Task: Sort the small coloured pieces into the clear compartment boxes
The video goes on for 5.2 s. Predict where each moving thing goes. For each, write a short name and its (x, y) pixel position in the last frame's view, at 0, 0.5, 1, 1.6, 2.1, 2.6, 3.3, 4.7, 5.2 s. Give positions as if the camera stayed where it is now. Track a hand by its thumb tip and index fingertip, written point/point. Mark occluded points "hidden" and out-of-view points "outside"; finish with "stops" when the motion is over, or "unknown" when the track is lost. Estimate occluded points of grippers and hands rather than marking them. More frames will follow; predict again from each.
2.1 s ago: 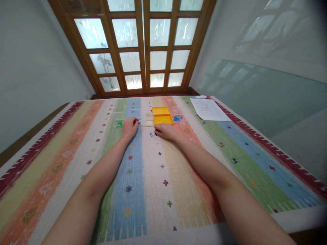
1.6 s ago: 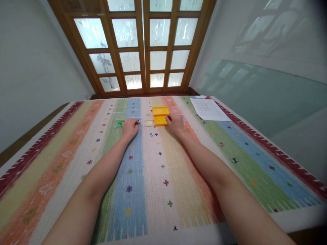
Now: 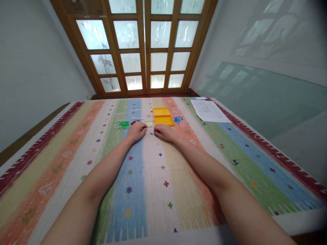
left hand: (145, 129)/(147, 129) (148, 132)/(150, 132) (148, 132)/(150, 133) (146, 129)/(148, 130) (146, 129)/(147, 130) (145, 128)/(146, 129) (144, 128)/(147, 129) (157, 135)/(160, 133) (157, 135)/(160, 133)
right hand: (155, 133)/(155, 133) (177, 116)/(176, 118) (168, 121)/(166, 121) (152, 135)/(153, 135) (169, 119)/(169, 120) (178, 116)/(177, 113) (178, 116)/(178, 118) unknown

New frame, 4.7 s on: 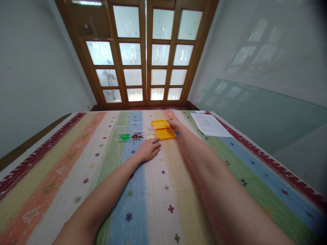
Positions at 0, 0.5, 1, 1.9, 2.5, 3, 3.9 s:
left hand: (159, 150)/(161, 147) (159, 149)/(161, 147) (158, 149)/(161, 148) (157, 148)/(159, 148) (145, 137)/(147, 137) (141, 136)/(143, 134) (140, 132)/(141, 124)

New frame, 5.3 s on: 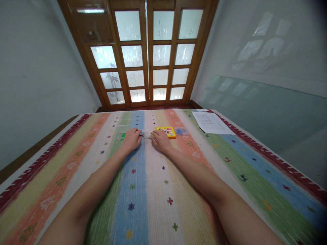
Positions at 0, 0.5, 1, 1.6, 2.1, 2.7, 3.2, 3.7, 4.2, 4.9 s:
left hand: (141, 137)/(142, 131) (141, 144)/(143, 136) (128, 129)/(128, 123) (130, 139)/(129, 132) (132, 140)/(129, 131) (133, 140)/(133, 131) (152, 158)/(152, 145) unknown
right hand: (152, 139)/(150, 134) (152, 139)/(151, 136) (153, 140)/(151, 136) (153, 140)/(150, 136) (157, 137)/(158, 131) (158, 137)/(157, 131) (157, 158)/(155, 145) stops

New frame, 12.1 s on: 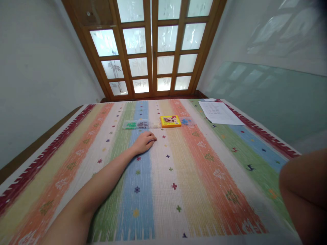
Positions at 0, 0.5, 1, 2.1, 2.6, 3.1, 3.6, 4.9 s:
yellow plastic box: (171, 121) (171, 121) (171, 121) (164, 121) (158, 123) (145, 123) (135, 123) (134, 123)
clear box of blue pieces: (186, 122) (186, 122) (186, 122) (181, 122) (174, 123) (162, 124) (152, 128) (145, 135)
clear box of green pieces: (130, 125) (130, 125) (130, 125) (126, 125) (119, 125) (108, 125) (102, 129) (102, 129)
clear box of dark pieces: (143, 125) (143, 125) (143, 125) (139, 123) (132, 123) (120, 123) (114, 123) (114, 123)
clear box of pale yellow pieces: (155, 125) (155, 125) (155, 125) (150, 124) (143, 123) (131, 121) (124, 118) (124, 118)
left hand: (154, 142)/(158, 142) (145, 138)/(149, 137) (134, 129)/(137, 128) (136, 127)/(132, 121) (130, 127)/(127, 121) (118, 127)/(115, 121) (136, 133)/(137, 125) (143, 142)/(141, 124)

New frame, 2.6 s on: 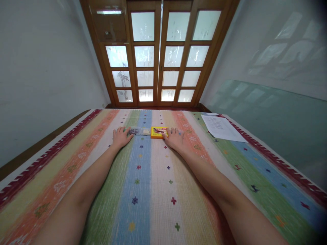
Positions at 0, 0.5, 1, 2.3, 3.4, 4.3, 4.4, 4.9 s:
yellow plastic box: (159, 133) (147, 131) (138, 131) stops
clear box of blue pieces: (176, 134) (164, 134) (153, 138) (146, 144) (145, 142) (141, 147) (141, 146) (145, 141)
clear box of green pieces: (122, 131) (112, 130) (106, 134) stops
clear box of dark pieces: (134, 131) (124, 129) (118, 129) stops
clear box of pale yellow pieces: (146, 131) (134, 129) (128, 125) stops
left hand: (132, 135)/(130, 128) (121, 134)/(118, 127) (138, 140)/(140, 133) (144, 150)/(144, 132) (140, 143)/(142, 139) (138, 144)/(136, 144) (138, 143)/(136, 143) (143, 145)/(141, 131)
right hand: (164, 134)/(168, 129) (151, 133)/(156, 128) (153, 141)/(152, 134) (150, 139)/(150, 139) (148, 140)/(146, 137) (149, 146)/(142, 143) (149, 144)/(143, 141) (156, 133)/(154, 130)

